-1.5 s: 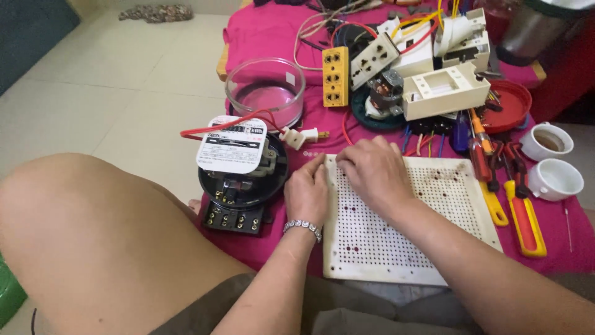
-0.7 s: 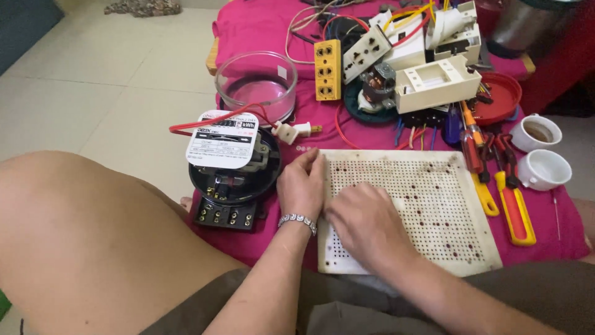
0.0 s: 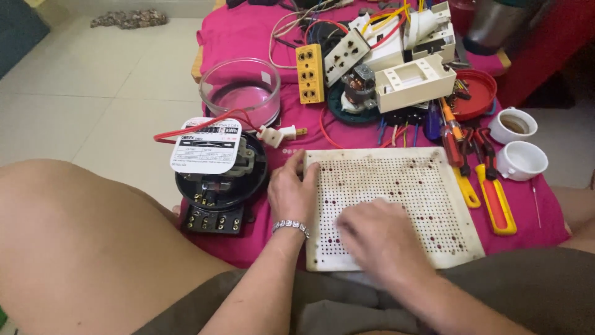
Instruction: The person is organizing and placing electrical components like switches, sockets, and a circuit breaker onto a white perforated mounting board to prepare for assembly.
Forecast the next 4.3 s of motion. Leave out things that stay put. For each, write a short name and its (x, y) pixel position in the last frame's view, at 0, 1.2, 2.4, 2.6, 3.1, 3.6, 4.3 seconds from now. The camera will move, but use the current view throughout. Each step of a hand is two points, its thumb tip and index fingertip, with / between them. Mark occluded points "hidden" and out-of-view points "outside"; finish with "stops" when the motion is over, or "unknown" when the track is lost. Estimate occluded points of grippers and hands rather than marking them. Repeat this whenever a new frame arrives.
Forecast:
white perforated mounting board: (390, 208) (387, 184) (388, 180) (392, 180) (386, 181) (388, 185) (390, 190)
small white cleaning wad: hidden (460, 94) (379, 104) (390, 103) (415, 100) (436, 97) (456, 102)
left hand: (315, 168)/(302, 153) (306, 121)/(309, 132) (283, 110)/(308, 120) (279, 115)/(312, 131) (257, 113)/(305, 120) (299, 111)/(301, 148) (311, 119)/(311, 139)
right hand: (341, 231)/(344, 226) (474, 100)/(475, 92) (394, 100)/(387, 102) (329, 111)/(330, 116) (331, 109)/(330, 113) (447, 92)/(450, 92) (471, 93)/(470, 100)

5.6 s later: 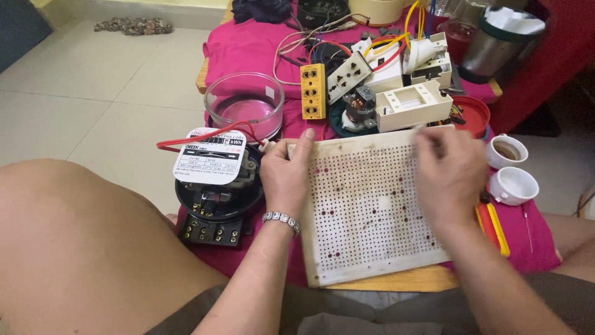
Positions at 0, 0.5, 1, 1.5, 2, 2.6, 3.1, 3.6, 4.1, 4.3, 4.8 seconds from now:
white perforated mounting board: (385, 205) (384, 204) (382, 203) (380, 205) (382, 204) (381, 201) (381, 191) (378, 181) (366, 177) stops
small white cleaning wad: hidden hidden hidden hidden hidden (436, 137) (451, 130) (452, 128) (436, 128) (431, 128) (435, 113)
left hand: (312, 134)/(312, 152) (307, 138)/(308, 162) (309, 136)/(308, 154) (308, 138)/(308, 156) (305, 140)/(306, 160) (300, 137)/(302, 166) (311, 148)/(300, 148) (316, 147)/(316, 154) (309, 142)/(309, 149) stops
right hand: (417, 138)/(422, 138) (440, 136)/(442, 136) (411, 144)/(414, 140) (340, 150)/(339, 148) (384, 147)/(387, 150) (445, 144)/(447, 141) (459, 136)/(461, 138) (460, 137)/(462, 135) (436, 181)/(437, 174) (437, 137)/(437, 130) (441, 119)/(448, 122)

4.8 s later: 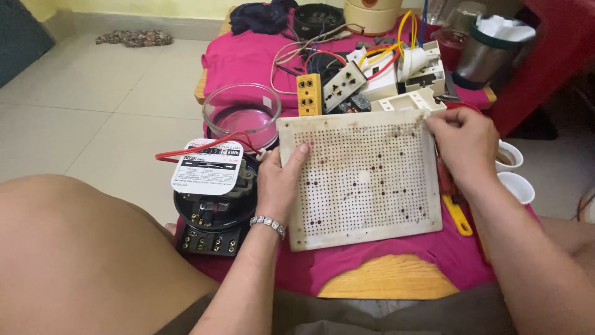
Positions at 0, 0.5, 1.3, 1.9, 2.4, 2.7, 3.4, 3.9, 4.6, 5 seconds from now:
left hand: (305, 150)/(303, 155) (304, 149)/(302, 153) (303, 146)/(302, 152) (300, 147)/(300, 149) (299, 146)/(299, 148) (302, 146)/(302, 150) (307, 145)/(304, 155) (305, 146)/(303, 155) (305, 146)/(303, 153) (278, 140)/(297, 154)
right hand: (431, 121)/(439, 124) (433, 118)/(438, 119) (433, 121)/(440, 120) (434, 131)/(442, 129) (428, 141)/(432, 138) (434, 132)/(438, 133) (360, 144)/(358, 144) (375, 126)/(374, 126) (376, 130)/(377, 129) (298, 145)/(300, 142)

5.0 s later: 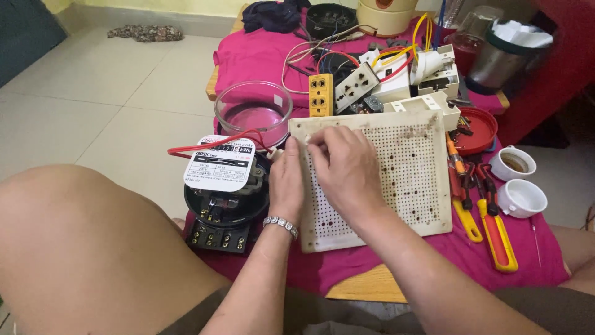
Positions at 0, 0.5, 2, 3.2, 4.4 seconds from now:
right hand: (312, 147)/(314, 144) (406, 146)/(409, 146) (431, 150)/(434, 147) (439, 159)/(440, 155) (419, 220)/(420, 216)

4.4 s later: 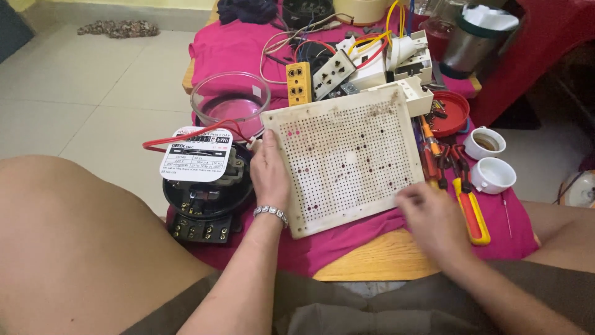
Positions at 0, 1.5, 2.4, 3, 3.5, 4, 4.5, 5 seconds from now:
right hand: (399, 205)/(400, 202) (385, 181)/(383, 178) (376, 157)/(378, 156) (381, 146)/(386, 144) (358, 159)/(360, 157) (290, 133)/(289, 127) (280, 116)/(279, 114) (282, 129)/(281, 124)

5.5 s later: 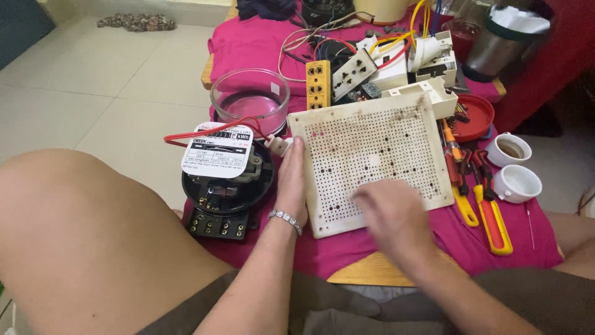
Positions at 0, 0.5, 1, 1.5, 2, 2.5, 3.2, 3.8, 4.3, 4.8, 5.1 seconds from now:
white perforated mounting board: (372, 162) (370, 158) (366, 144) (362, 140) (359, 141) (359, 140) (360, 140) stops
left hand: (302, 133)/(307, 134) (304, 145)/(312, 154) (295, 137)/(306, 144) (291, 135)/(300, 141) (288, 138)/(297, 143) (288, 136)/(297, 141) (290, 137)/(300, 142) (289, 143)/(303, 146) (280, 140)/(301, 144) (274, 135)/(297, 133) (295, 137)/(303, 138)
right hand: (358, 197)/(355, 193) (347, 200)/(343, 194) (349, 206)/(347, 200) (385, 196)/(387, 192) (397, 188)/(398, 185) (374, 192)/(373, 187) (371, 186)/(373, 180) (370, 182)/(370, 181) (324, 191)/(326, 186) (311, 185)/(315, 180) (356, 186)/(356, 185)

